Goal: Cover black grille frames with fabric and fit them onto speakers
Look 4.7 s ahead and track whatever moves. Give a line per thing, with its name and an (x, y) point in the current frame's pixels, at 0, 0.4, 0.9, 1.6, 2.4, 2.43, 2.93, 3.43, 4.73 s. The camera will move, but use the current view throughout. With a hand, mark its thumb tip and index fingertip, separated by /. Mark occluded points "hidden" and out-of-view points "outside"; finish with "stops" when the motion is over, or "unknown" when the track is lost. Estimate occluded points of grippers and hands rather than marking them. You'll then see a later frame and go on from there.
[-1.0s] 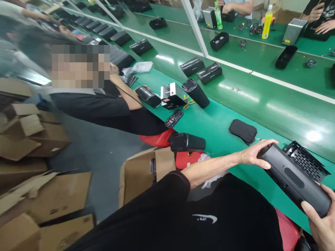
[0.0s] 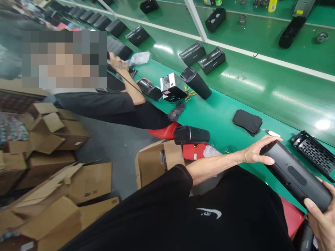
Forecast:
black cylindrical speaker: (296, 176) (287, 173) (283, 168) (269, 173) (275, 168) (276, 168) (273, 163) (271, 165) (277, 168)
left hand: (275, 166)/(283, 142) (269, 163)/(273, 145) (273, 151)/(274, 150) (263, 164)/(266, 161) (265, 142)/(269, 147) (266, 142)/(269, 147) (265, 140)/(266, 142) (255, 160)/(260, 157) (268, 144)/(267, 152)
right hand: (304, 198)/(322, 183) (297, 191)/(308, 179) (285, 184)/(299, 174) (283, 179)/(283, 177) (295, 168)/(293, 167) (294, 168)/(292, 168) (291, 158)/(292, 158) (285, 179)/(285, 168) (293, 173)/(293, 172)

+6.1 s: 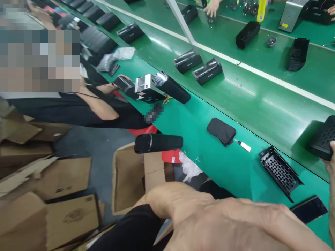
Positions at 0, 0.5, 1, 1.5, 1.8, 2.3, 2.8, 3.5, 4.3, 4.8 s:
black cylindrical speaker: (325, 138) hidden hidden hidden hidden hidden hidden hidden outside hidden
black fabric piece: hidden hidden hidden hidden (230, 130) (228, 132) (227, 133) (232, 139) (267, 173) (306, 211)

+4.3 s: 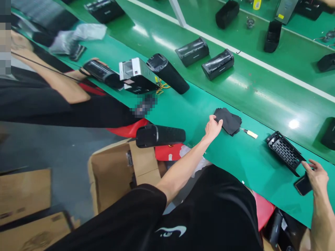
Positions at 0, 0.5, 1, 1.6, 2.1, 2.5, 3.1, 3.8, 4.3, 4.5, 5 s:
black perforated grille frame: (285, 151) (279, 154) (247, 162) (243, 157) (247, 163) (245, 162) (256, 169) stops
black fabric piece: (274, 153) (310, 178) (277, 171) (248, 166) (246, 166) (244, 164) (256, 170) (257, 169) stops
left hand: (221, 120)/(217, 117) (237, 134)/(237, 136) (241, 152)/(241, 146) (246, 166)/(248, 164) (237, 161)/(238, 159) (237, 151)/(236, 148) (245, 152)/(240, 151) (244, 151)/(240, 152) (244, 154)/(241, 151) (246, 155)/(242, 151) (247, 155)/(243, 151)
right hand: (304, 161)/(309, 165) (298, 173)/(301, 171) unknown

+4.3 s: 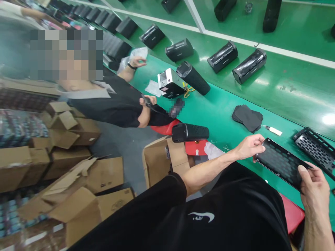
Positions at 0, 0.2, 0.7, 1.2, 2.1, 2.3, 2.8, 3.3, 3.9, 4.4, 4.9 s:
black cylindrical speaker: (249, 66) (249, 66) (249, 66) (249, 66) (249, 66) (249, 66) (249, 66) (249, 66) (249, 66) (249, 66) (259, 66)
black perforated grille frame: (282, 164) (282, 164) (283, 165) (283, 159) (283, 155) (282, 154) (282, 150) (281, 146) (281, 143) (276, 146) (244, 126)
black fabric piece: (282, 165) (282, 165) (283, 165) (283, 160) (283, 156) (283, 155) (282, 151) (282, 147) (282, 145) (277, 148) (245, 126)
left hand: (267, 150)/(263, 146) (268, 151)/(264, 147) (270, 151)/(265, 147) (266, 148)/(263, 143) (265, 144)/(262, 140) (264, 142)/(262, 139) (264, 138)/(262, 137) (263, 136)/(262, 135) (258, 128)/(260, 131) (262, 119)/(269, 137) (232, 110)/(250, 118)
right hand: (299, 165)/(303, 165) (294, 163)/(302, 164) (295, 163)/(302, 164) (305, 166)/(310, 167) (305, 158)/(309, 161) (302, 154)/(310, 159) (303, 150)/(310, 155) (302, 145)/(309, 151) (305, 144)/(310, 148) (295, 135)/(294, 137) (262, 72)/(267, 79)

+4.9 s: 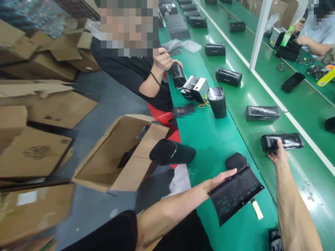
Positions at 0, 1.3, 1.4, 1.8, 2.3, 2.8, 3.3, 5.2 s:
black cylindrical speaker: (283, 143) hidden outside outside outside hidden hidden outside
black perforated grille frame: (236, 195) hidden hidden outside outside outside outside outside
right hand: (279, 140)/(279, 147) outside outside outside outside outside outside outside

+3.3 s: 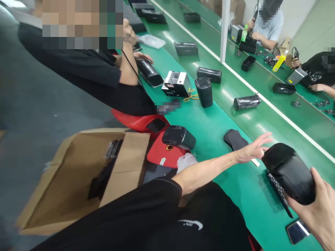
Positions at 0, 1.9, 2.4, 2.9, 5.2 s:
black cylindrical speaker: (289, 173) (306, 157) hidden hidden hidden
black perforated grille frame: (285, 178) (308, 160) hidden hidden hidden
black perforated grille frame: (279, 191) (279, 191) (280, 184) (249, 176) (246, 179)
left hand: (271, 157)/(275, 138) (257, 157)/(253, 160) (267, 178)/(262, 181) (239, 173)/(233, 176) (242, 150)/(237, 153)
right hand: (284, 188)/(304, 165) (312, 173)/(307, 169) unknown

